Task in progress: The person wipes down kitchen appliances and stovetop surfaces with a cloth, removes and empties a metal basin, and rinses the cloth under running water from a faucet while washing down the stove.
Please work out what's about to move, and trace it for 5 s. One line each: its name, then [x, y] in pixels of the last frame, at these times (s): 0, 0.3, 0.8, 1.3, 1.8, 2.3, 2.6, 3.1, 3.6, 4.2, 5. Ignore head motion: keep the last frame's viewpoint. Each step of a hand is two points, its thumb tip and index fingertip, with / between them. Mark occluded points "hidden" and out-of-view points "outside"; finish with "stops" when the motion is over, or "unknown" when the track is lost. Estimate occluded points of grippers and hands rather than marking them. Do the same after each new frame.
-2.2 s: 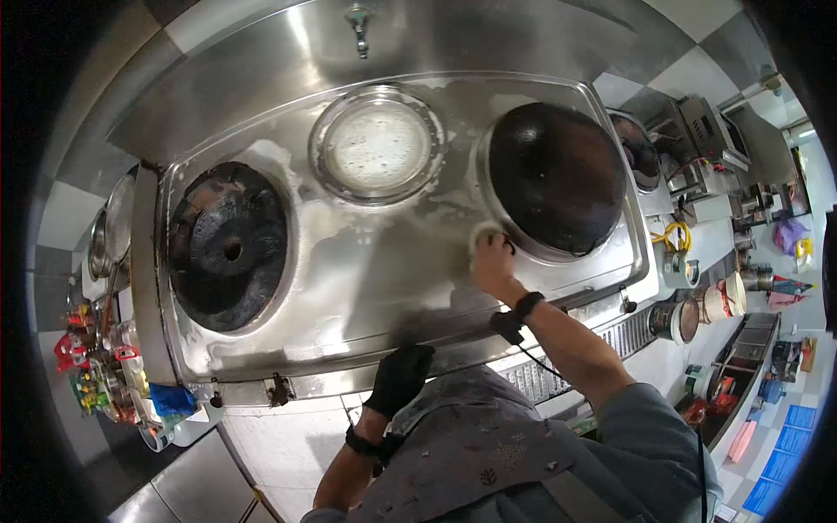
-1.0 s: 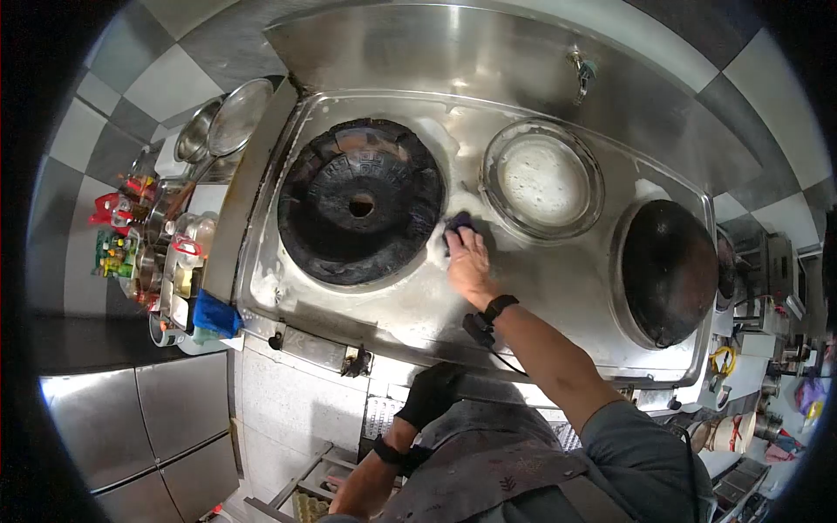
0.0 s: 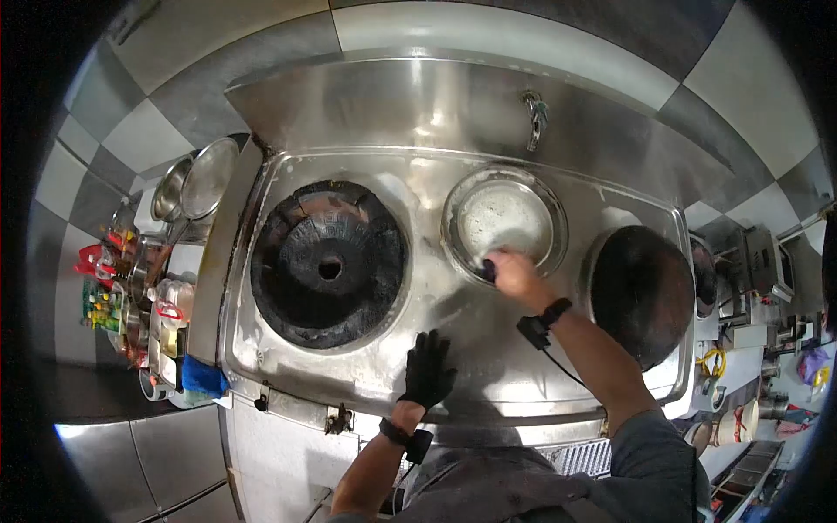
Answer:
purple cloth: [488, 271] [469, 192] [555, 216] [474, 300] [443, 309] [454, 322] [453, 321] [454, 320] [454, 325] [456, 361] [473, 372]
steel basin: [505, 225] [505, 225] [505, 225] [505, 225] [504, 227] [505, 227] [506, 219] [508, 208] [509, 207] [511, 204] [516, 203]
left hand: [452, 370]/[446, 342] [459, 346]/[455, 313] [483, 329]/[484, 295] [462, 291]/[476, 282] [438, 300]/[445, 297] [456, 307]/[461, 311] [463, 326]/[461, 309] [468, 326]/[465, 311] [450, 308]/[462, 308] [452, 347]/[464, 349] [478, 360]/[480, 355]
right hand: [499, 268]/[487, 258] [459, 213]/[452, 196] [549, 235]/[545, 217] [480, 312]/[478, 288] [551, 254]/[553, 259] [552, 255]/[545, 260] [550, 249]/[545, 245] [557, 232]/[559, 219] [560, 194]/[563, 184] [569, 214]/[570, 186] [578, 216]/[579, 218]

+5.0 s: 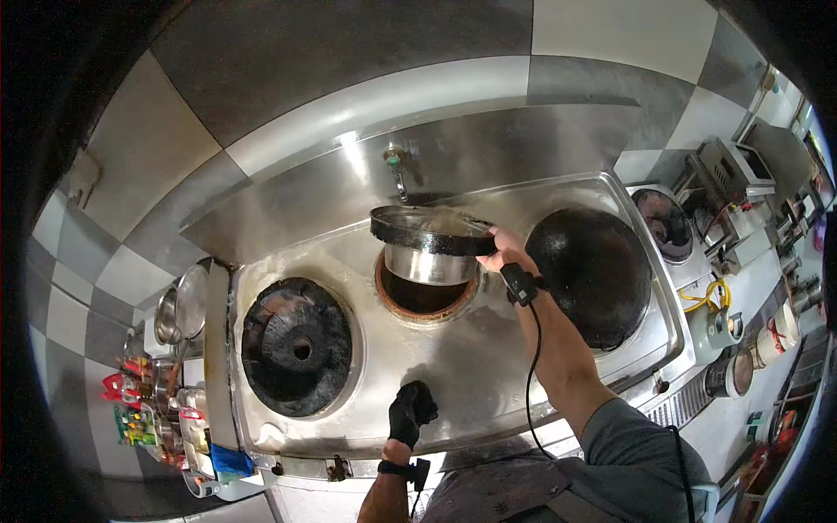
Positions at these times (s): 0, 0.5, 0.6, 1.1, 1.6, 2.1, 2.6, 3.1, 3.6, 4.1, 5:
purple cloth: [421, 403] [416, 408] [416, 409] [400, 418] [379, 437] [365, 447] [358, 446] [370, 440] [375, 440] [396, 428] [408, 413]
steel basin: [432, 243] [437, 247] [440, 257] [472, 325] [455, 362] [403, 382] [366, 385] [405, 332] [427, 268] stops
left hand: [420, 391]/[424, 387] [424, 403]/[423, 394] [425, 402]/[423, 393] [400, 419]/[400, 411] [357, 435]/[364, 430] [353, 452]/[352, 444] [338, 453]/[342, 445] [348, 443]/[356, 442] [352, 442]/[358, 433] [383, 424]/[390, 420] [389, 401]/[397, 394]
right hand: [483, 233]/[486, 234] [494, 266]/[492, 266] [496, 281]/[495, 276] [534, 328]/[529, 315] [491, 356]/[494, 320] [416, 391]/[411, 348] [381, 427]/[348, 395] [431, 369]/[421, 332] [468, 303]/[464, 281] [471, 271]/[483, 271] [402, 170]/[414, 177]

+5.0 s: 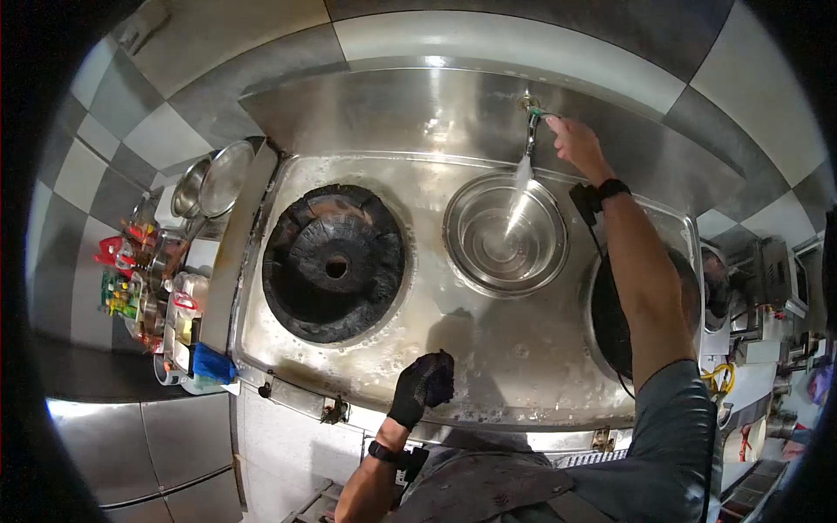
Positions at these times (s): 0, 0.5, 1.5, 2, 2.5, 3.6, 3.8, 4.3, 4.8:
purple cloth: [439, 378] [494, 325] [438, 347] [511, 234] [492, 243] stops
left hand: [436, 365]/[445, 358] [499, 325]/[503, 318] [415, 371]/[423, 361] [404, 388]/[384, 367] [261, 347]/[245, 332] [281, 361]/[274, 341] [270, 358]/[280, 353] [274, 350]/[279, 338] [272, 339]/[271, 324]
right hand: [547, 127]/[551, 139] [501, 332]/[493, 317] [443, 376]/[437, 346] [508, 277]/[520, 239] [446, 366]/[443, 346] [449, 378]/[448, 369] [439, 380]/[437, 372] [436, 386]/[437, 378] [436, 391]/[438, 384]

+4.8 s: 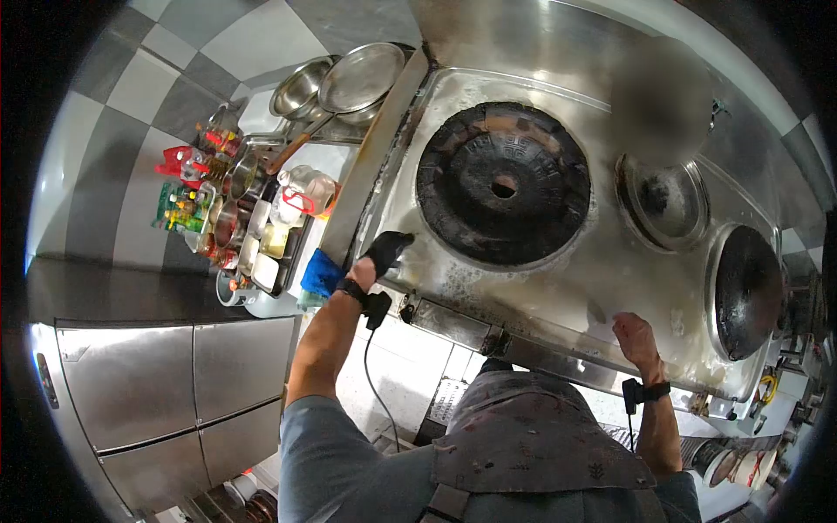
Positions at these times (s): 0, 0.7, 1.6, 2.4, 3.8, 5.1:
left hand: [414, 255]/[412, 239] [428, 261]/[429, 252] [404, 247]/[405, 244] [399, 276]/[402, 276] [409, 235]/[402, 223] [729, 392]/[727, 391]
right hand: [617, 327]/[617, 320] [609, 326]/[609, 319] [607, 332]/[609, 329] [614, 349]/[616, 343] [645, 372]/[652, 360] [730, 390]/[730, 391]

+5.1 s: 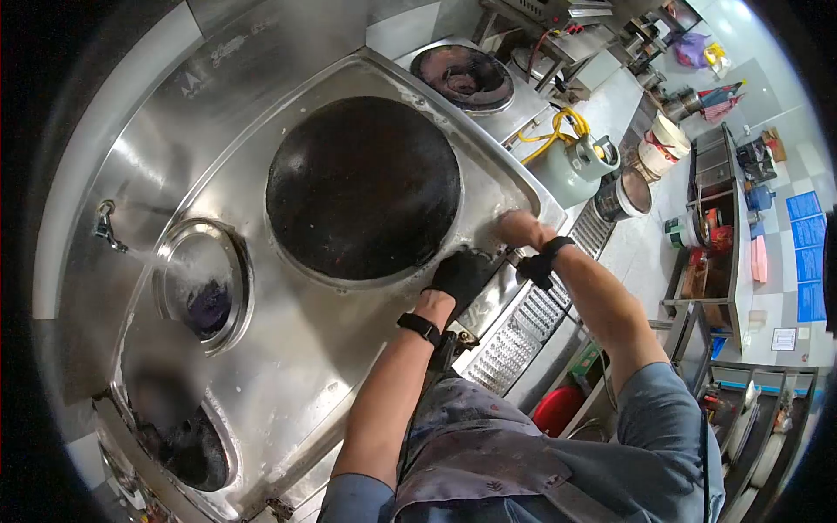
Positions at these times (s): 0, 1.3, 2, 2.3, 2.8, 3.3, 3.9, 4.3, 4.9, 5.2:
left hand: [478, 273]/[480, 269] [472, 273]/[473, 263] [464, 284]/[476, 273] [403, 341]/[414, 329] [282, 474]/[283, 472] [336, 416]/[325, 392] [292, 419]/[270, 398] [275, 420]/[253, 408] [411, 347]/[417, 328] [399, 364]/[402, 355]
right hand: [502, 234]/[504, 231] [473, 210]/[470, 199] [481, 261]/[482, 257] [427, 319]/[426, 314] [306, 450]/[298, 440] [318, 365]/[313, 338] [263, 328]/[260, 294] [293, 376]/[286, 361] [489, 236]/[489, 233] [442, 291]/[439, 284]

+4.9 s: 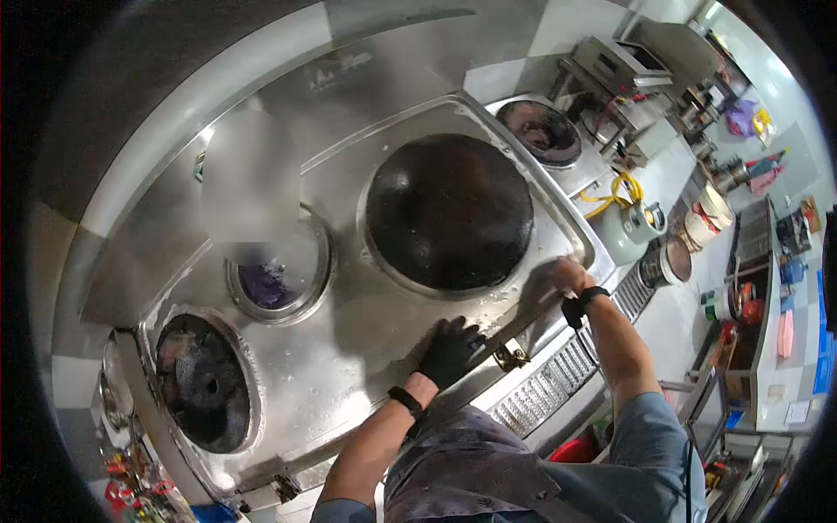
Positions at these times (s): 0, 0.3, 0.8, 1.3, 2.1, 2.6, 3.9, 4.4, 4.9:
purple cloth: [265, 284] [265, 284] [265, 284] [265, 284] [265, 284] [255, 273] [264, 280] [242, 292] [257, 298]
left hand: [473, 352]/[481, 337] [459, 367]/[462, 360] [325, 429]/[322, 417] [258, 473]/[258, 473] [265, 443]/[259, 422] [251, 320]/[250, 308] [235, 292]/[238, 282] [254, 287]/[256, 291] [233, 274]/[244, 274]
right hand: [549, 275]/[549, 272] [505, 312]/[502, 307] [333, 423]/[337, 413] [281, 428]/[273, 414] [268, 300]/[268, 281] [256, 262]/[262, 257] [280, 251]/[285, 244] [227, 297]/[233, 293] [246, 286]/[247, 280]

